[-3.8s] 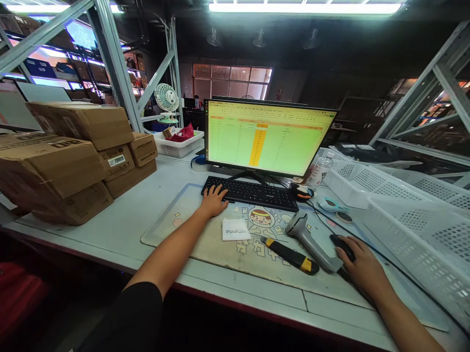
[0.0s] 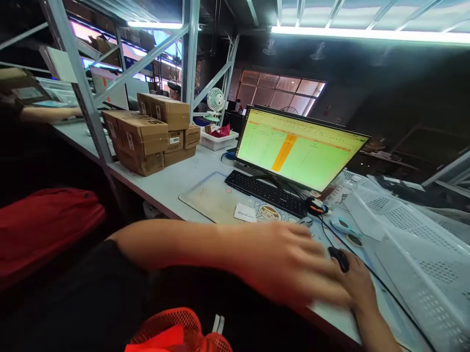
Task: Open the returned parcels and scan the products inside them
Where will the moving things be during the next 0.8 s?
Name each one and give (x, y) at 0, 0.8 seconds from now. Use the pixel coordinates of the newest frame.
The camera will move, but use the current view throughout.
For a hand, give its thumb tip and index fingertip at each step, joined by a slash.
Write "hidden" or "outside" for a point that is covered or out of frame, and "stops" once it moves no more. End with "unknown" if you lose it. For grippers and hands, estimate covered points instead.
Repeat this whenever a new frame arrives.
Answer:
left hand: (310, 287)/(319, 285) (239, 208)/(237, 211)

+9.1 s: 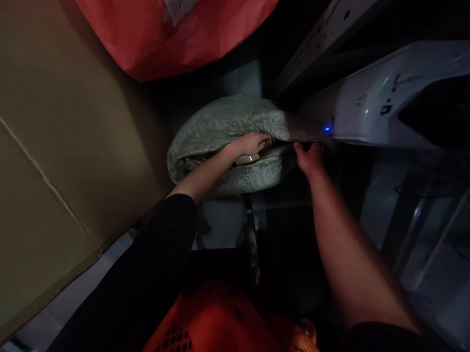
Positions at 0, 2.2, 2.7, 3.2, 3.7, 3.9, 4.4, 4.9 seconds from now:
grey-green woven sack: (231, 145) outside stops

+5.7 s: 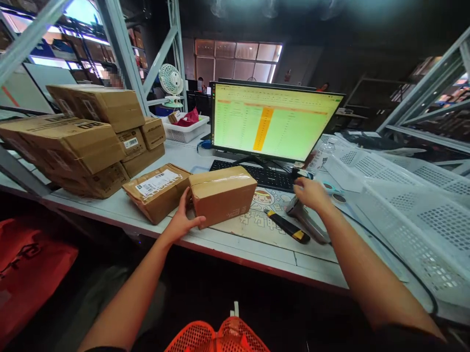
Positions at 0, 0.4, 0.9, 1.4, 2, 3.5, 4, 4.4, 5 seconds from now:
black and yellow utility knife: (287, 226) (287, 226) (281, 222) (284, 214) (293, 228) (280, 230) (259, 210) (266, 195) (266, 202)
cardboard box with white lettering: (222, 196) (224, 195) (225, 196) (230, 208) (228, 207) (225, 201) (221, 202) (219, 199) (222, 207)
left hand: (207, 217)/(189, 187) (206, 217)/(190, 188) (211, 220)/(190, 187) (209, 233)/(207, 199) (209, 229)/(202, 197) (215, 224)/(214, 184) (206, 231)/(197, 184) (199, 232)/(182, 187) (213, 216)/(206, 196)
right hand: (295, 187)/(294, 182) (275, 188)/(274, 188) (269, 217)/(269, 213) (276, 197)/(265, 196) (275, 203)/(264, 200) (271, 230)/(260, 208) (248, 200)/(226, 190) (260, 193)/(244, 182) (262, 207)/(260, 200)

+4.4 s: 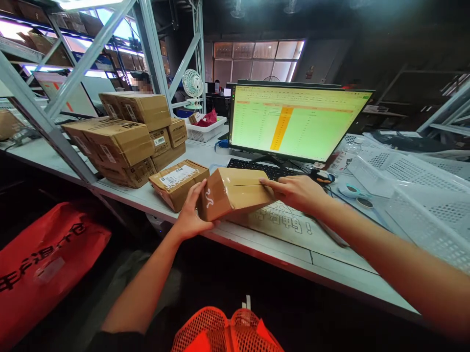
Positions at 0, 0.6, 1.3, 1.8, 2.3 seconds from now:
black and yellow utility knife: (283, 191) (282, 200) (288, 217) stops
cardboard box with white lettering: (236, 193) (241, 199) (244, 195) (247, 199) (239, 206)
left hand: (218, 222)/(204, 180) (232, 206)/(226, 188) (247, 203)/(238, 194) (235, 197)/(235, 192) (239, 199)/(252, 186)
right hand: (276, 190)/(261, 179) (278, 205)/(276, 199) (246, 162)/(253, 172) (243, 169)/(252, 180) (241, 170)/(254, 180)

